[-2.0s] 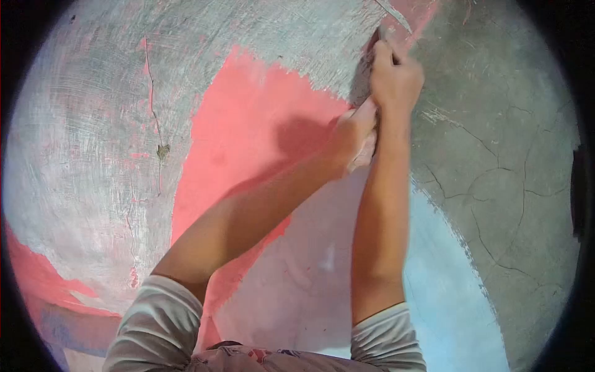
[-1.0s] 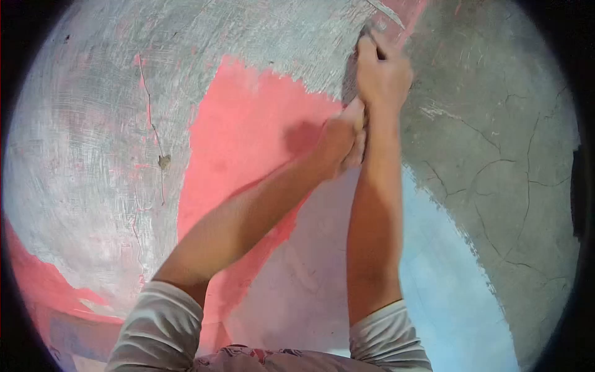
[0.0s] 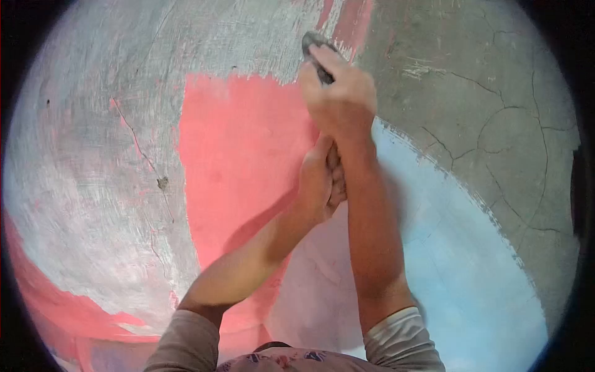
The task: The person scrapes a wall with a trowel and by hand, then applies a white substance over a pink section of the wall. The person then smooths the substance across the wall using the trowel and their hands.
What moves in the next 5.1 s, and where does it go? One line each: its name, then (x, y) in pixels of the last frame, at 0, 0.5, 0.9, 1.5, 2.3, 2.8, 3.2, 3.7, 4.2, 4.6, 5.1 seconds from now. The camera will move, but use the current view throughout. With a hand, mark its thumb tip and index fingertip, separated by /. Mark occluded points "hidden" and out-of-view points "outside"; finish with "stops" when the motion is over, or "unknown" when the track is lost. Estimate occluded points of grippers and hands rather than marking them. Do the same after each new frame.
oval metal trowel with wooden handle: (322, 65) (322, 62) (323, 55) (345, 15) (332, 25) (336, 6) (341, 2) (351, 16) (335, 29) (334, 43) (284, 172)
left hand: (332, 118)/(345, 143) (331, 120)/(338, 149) (330, 112)/(345, 139) (338, 75)/(363, 96) (337, 88)/(350, 114) (339, 66)/(346, 96) (344, 61)/(356, 89) (348, 68)/(362, 94) (344, 78)/(349, 113) (330, 101)/(334, 130) (278, 213)/(284, 208)
right hand: (311, 56)/(320, 41) (310, 53)/(318, 41) (308, 46)/(317, 34) (323, 14)/(328, 9) (312, 25)/(318, 15) (314, 9)/(323, 0) (322, 2)/outside (329, 9)/(336, 3) (325, 22)/(335, 10) (317, 43)/(327, 29) (278, 242)/(303, 212)

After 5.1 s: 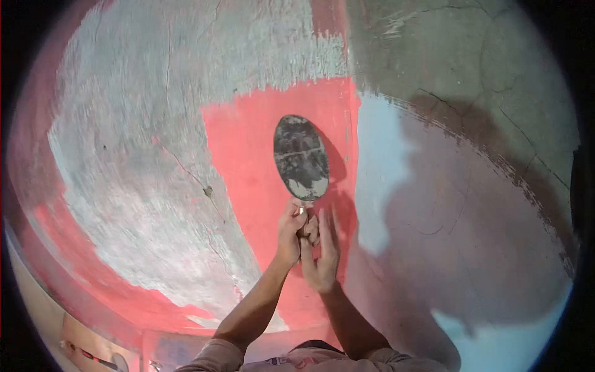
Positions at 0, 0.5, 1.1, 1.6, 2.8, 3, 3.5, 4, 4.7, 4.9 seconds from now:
oval metal trowel with wooden handle: (302, 169) (316, 134) (328, 83) (327, 91) (311, 97) (319, 67) (317, 89) (311, 74) (309, 108) (319, 59)
left hand: (300, 207)/(310, 203) (293, 175)/(282, 148) (329, 96)/(350, 86) (330, 82)/(347, 79) (324, 86)/(342, 84) (328, 65)/(348, 63) (332, 74)/(355, 75) (324, 59)/(343, 59) (324, 87)/(345, 87) (335, 54)/(357, 57)
right hand: (303, 236)/(325, 206) (317, 201)/(326, 174) (323, 157)/(341, 129) (324, 192)/(341, 170) (324, 200)/(335, 173) stops

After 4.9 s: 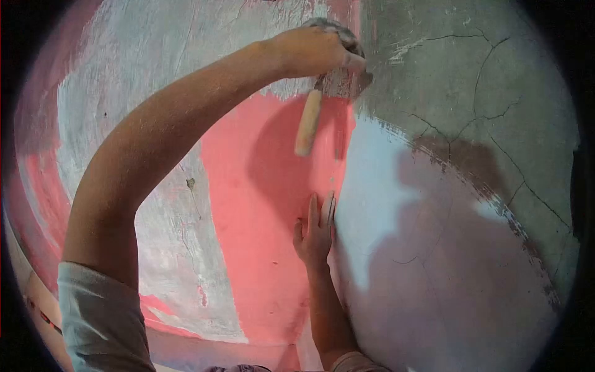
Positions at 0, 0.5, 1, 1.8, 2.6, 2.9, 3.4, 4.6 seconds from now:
oval metal trowel with wooden handle: (321, 76) (319, 105) (305, 104) (313, 62) (325, 58) (312, 71) (323, 61) (302, 62)
left hand: (336, 74)/(357, 81) (330, 90)/(350, 92) (319, 99)/(336, 99) (325, 57)/(342, 58) (338, 52)/(360, 56) (329, 61)/(344, 65) (330, 54)/(352, 59) (328, 59)/(345, 59)

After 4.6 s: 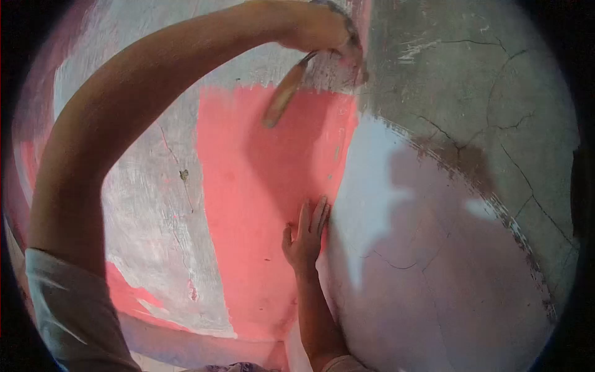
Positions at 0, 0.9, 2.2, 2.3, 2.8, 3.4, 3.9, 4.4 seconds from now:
oval metal trowel with wooden handle: (310, 54) (338, 59) (303, 35) (306, 34) (318, 1) (312, 1) outside (284, 2)
left hand: (337, 53)/(355, 55) (353, 48)/(368, 56) (263, 63)/(254, 87) (269, 60)/(258, 81) (280, 27)/(259, 52) (274, 23)/(249, 46) (268, 10)/(245, 30) (240, 26)/(222, 49)
right hand: (289, 225)/(309, 201) (305, 126)/(357, 95) (275, 13)/(325, 6) (280, 7)/outside outside outside outside outside

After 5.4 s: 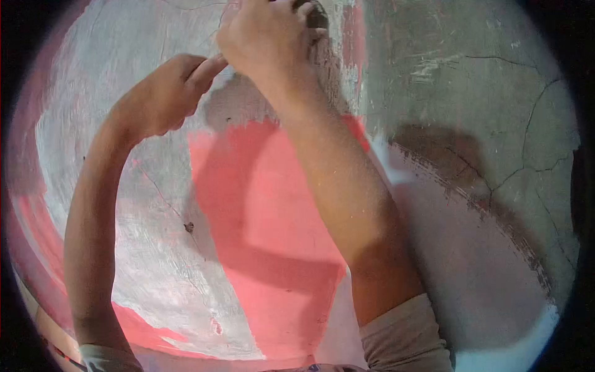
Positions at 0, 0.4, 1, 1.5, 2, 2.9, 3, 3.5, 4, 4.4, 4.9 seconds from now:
oval metal trowel with wooden handle: (270, 28) (275, 29) (272, 23) (279, 17) (286, 11) (335, 110) (336, 117) (326, 87) (317, 56) (331, 76) (322, 54)
left hand: (241, 49)/(217, 85) (242, 46)/(219, 84) (235, 30)/(201, 65) (260, 6)/(210, 42) (228, 11)/(183, 44) (310, 170)/(312, 193) (313, 178)/(315, 199) (301, 139)/(303, 169) (306, 92)/(309, 120) (309, 142)/(317, 166) (307, 109)/(313, 138)
right hand: outside outside outside outside outside (304, 109)/(330, 68) (309, 117)/(332, 77) (313, 88)/(328, 51) (314, 34)/(322, 9) (310, 81)/(325, 51) (313, 51)/(325, 28)

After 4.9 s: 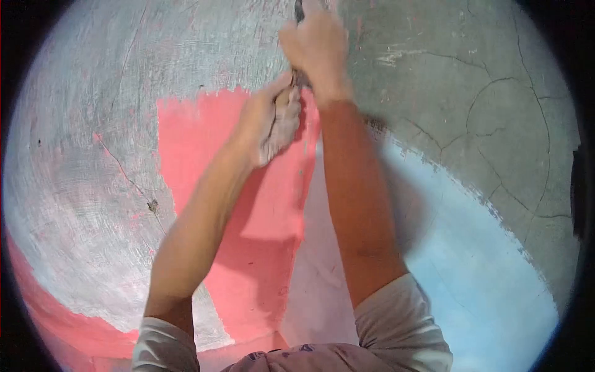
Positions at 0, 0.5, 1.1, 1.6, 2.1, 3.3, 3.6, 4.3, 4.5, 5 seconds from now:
oval metal trowel with wooden handle: (302, 33) (301, 26) (290, 48) (305, 18) (288, 36) (302, 17) (303, 41) (302, 43) (295, 55) (294, 57)
left hand: (282, 79)/(287, 104) (279, 75)/(284, 100) (268, 96)/(277, 119) (277, 59)/(283, 79) (252, 79)/(259, 102) (265, 38)/(277, 57) (256, 85)/(270, 105) (256, 78)/(268, 101) (249, 96)/(260, 119) (248, 102)/(259, 125)
right hand: (292, 28)/(305, 10) (291, 24)/(300, 15) (279, 34)/(292, 23) (294, 13)/(306, 6) (270, 21)/(295, 4) outside (278, 28)/(311, 11) (284, 28)/(317, 14) (268, 43)/(308, 22) (282, 41)/(314, 25)

